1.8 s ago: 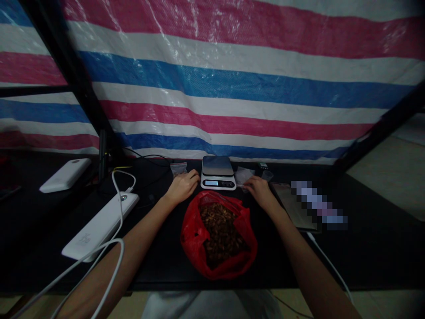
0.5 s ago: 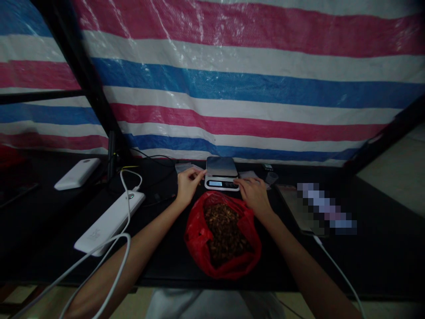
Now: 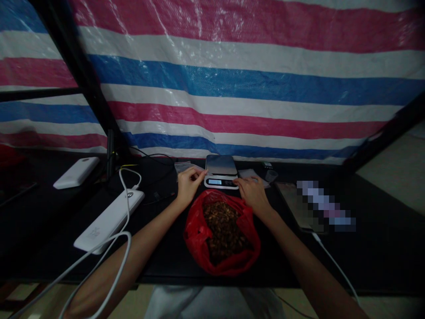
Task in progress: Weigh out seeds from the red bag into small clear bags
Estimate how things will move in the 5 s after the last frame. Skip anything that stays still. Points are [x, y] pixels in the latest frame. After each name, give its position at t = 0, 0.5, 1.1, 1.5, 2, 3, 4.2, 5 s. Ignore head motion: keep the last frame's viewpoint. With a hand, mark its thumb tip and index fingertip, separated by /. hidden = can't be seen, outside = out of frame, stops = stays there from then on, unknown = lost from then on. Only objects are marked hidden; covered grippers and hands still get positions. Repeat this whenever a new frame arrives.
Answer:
small clear zip bag: [197, 168] [199, 169] [215, 176] [217, 177] [217, 166] [229, 179] [215, 182] [216, 180]
left hand: [207, 172]/[204, 178] [213, 177]/[209, 183] [226, 189]/[226, 190] [221, 189]/[223, 190] [215, 181]/[216, 184] [219, 184]/[218, 187] [227, 189]/[221, 183] [229, 189]/[225, 195]
right hand: [240, 184]/[233, 184] [238, 182]/[233, 175] [228, 191]/[224, 190] [226, 193]/[222, 190] [314, 202]/[303, 197] [317, 217]/[307, 206] [227, 195]/[223, 183] [229, 193]/[225, 190]

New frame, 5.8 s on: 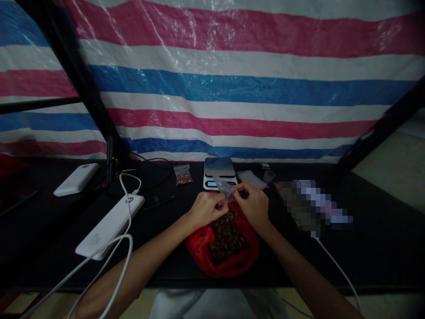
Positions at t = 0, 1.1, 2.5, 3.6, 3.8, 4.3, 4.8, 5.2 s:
small clear zip bag: [224, 187] [224, 193] [224, 163] [219, 167] stops
small clear plastic scoop cup: [269, 176] [269, 176] [269, 176] [269, 176] [269, 176] [271, 174] [241, 206] [224, 217]
left hand: [224, 202]/[222, 207] [230, 206]/[230, 184] [231, 165]/[228, 159] [219, 202]/[225, 190] [216, 224]/[223, 210] [206, 217]/[194, 219] [199, 217]/[200, 206] [205, 204]/[205, 208]
right hand: [235, 189]/[234, 191] [230, 191]/[226, 191] [326, 220]/[312, 218] [274, 178]/[274, 165] [268, 181]/[268, 166] [269, 176]/[267, 169] [245, 214]/[237, 200] [229, 227]/[219, 218]

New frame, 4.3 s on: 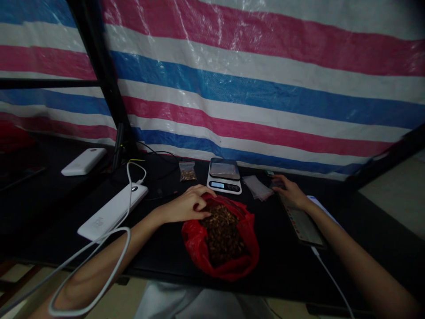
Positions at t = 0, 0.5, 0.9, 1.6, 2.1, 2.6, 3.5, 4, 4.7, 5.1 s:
small clear plastic scoop cup: [276, 183] [247, 212] [227, 220] [208, 227] [205, 225] [243, 187] [254, 182] [252, 163] [240, 157] [238, 157]
red plastic bag of seeds: [220, 237] [220, 237] [222, 239] [216, 237] [210, 235] stops
left hand: [208, 217]/[197, 218] [200, 217]/[203, 205] [209, 204]/[208, 208] [204, 188]/[200, 194] [203, 187]/[200, 191] [205, 172]/[209, 160] [234, 175]/[236, 163] [233, 174]/[240, 160] [229, 164]/[236, 156] [231, 168]/[236, 158]
right hand: [274, 185]/[273, 177] [249, 220]/[242, 205] [229, 230]/[221, 220] [208, 234]/[200, 227] [205, 236]/[199, 217] [242, 191]/[243, 178] [253, 185]/[249, 174] [253, 167]/[252, 156] [242, 162]/[241, 151] [241, 162]/[240, 150]

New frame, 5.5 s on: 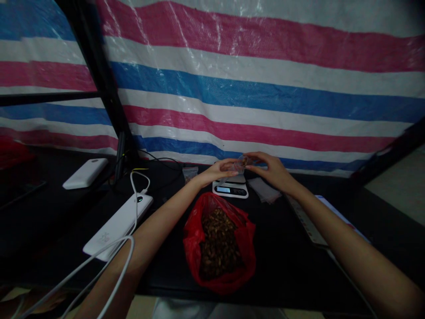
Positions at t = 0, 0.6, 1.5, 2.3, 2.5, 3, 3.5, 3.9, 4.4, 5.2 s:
small clear plastic scoop cup: [244, 162] [243, 164] [256, 166] [231, 239] [230, 226] [225, 233] [221, 240] [219, 237] [225, 216] [256, 176]
left hand: [238, 174]/[242, 161] [237, 172]/[240, 162] [240, 173]/[242, 161] [210, 215]/[205, 195] [200, 244]/[194, 218] [205, 240]/[196, 218] [188, 222]/[186, 212] [182, 220]/[182, 208] [179, 215]/[166, 199] [238, 180]/[238, 164]
right hand: [246, 167]/[243, 155] [244, 168]/[237, 158] [258, 173]/[251, 160] [235, 246]/[224, 235] [235, 226]/[226, 225] [229, 236]/[220, 233] [224, 245]/[212, 234] [220, 243]/[211, 227] [230, 222]/[222, 207] [260, 180]/[257, 169]

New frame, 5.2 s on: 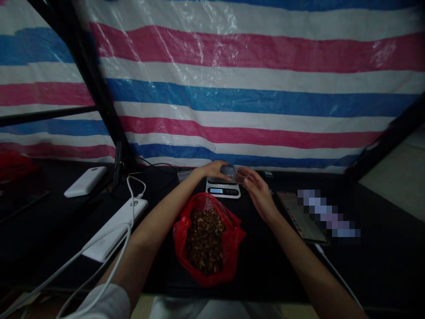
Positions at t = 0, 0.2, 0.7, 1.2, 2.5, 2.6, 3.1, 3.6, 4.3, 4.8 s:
small clear plastic scoop cup: [240, 175] [244, 176] [240, 176] [240, 161] [253, 161] [263, 167] [270, 182] stops
left hand: [230, 181]/[230, 166] [233, 181]/[233, 169] [231, 174]/[233, 167] [227, 174]/[237, 167] [230, 169]/[231, 161] [232, 172]/[231, 162] [227, 177]/[226, 160] [191, 162]/[194, 162] [195, 166]/[197, 167] [200, 166]/[202, 167]
right hand: [244, 179]/[242, 169] [249, 177]/[247, 167] [244, 178]/[242, 168] [241, 165]/[241, 155] [253, 163]/[249, 151] [261, 169]/[258, 162] [275, 182]/[276, 170] [329, 222]/[312, 227] [347, 220]/[324, 217] [316, 209]/[307, 201]

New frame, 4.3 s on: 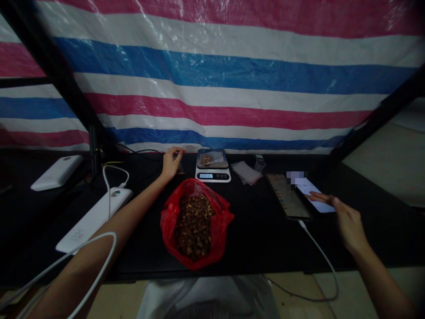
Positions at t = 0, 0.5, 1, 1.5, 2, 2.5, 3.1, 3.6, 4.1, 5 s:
small clear plastic scoop cup: [260, 164] [260, 164] [259, 166] [228, 182] [214, 197] [202, 211] [191, 178] [229, 153] [233, 157] [218, 143]
red plastic bag of seeds: [197, 224] [197, 224] [197, 224] [197, 224] [199, 218] [199, 209] [200, 210] [201, 215] stops
left hand: [182, 151]/[185, 152] [188, 151]/[190, 152] [214, 158]/[216, 150] [141, 221]/[146, 207] [198, 253]/[197, 240] [190, 224]/[192, 223] [197, 226]/[197, 230] [211, 159]/[211, 152] [220, 160]/[219, 147] [215, 153]/[218, 147]
right hand: [331, 198]/[309, 197] [303, 190]/[294, 182] [259, 167]/[260, 162] [233, 188]/[225, 177] [201, 224]/[197, 221] [208, 218]/[193, 208] [193, 185]/[188, 171] [228, 154]/[233, 147] [232, 156]/[235, 151] [220, 147]/[215, 137]

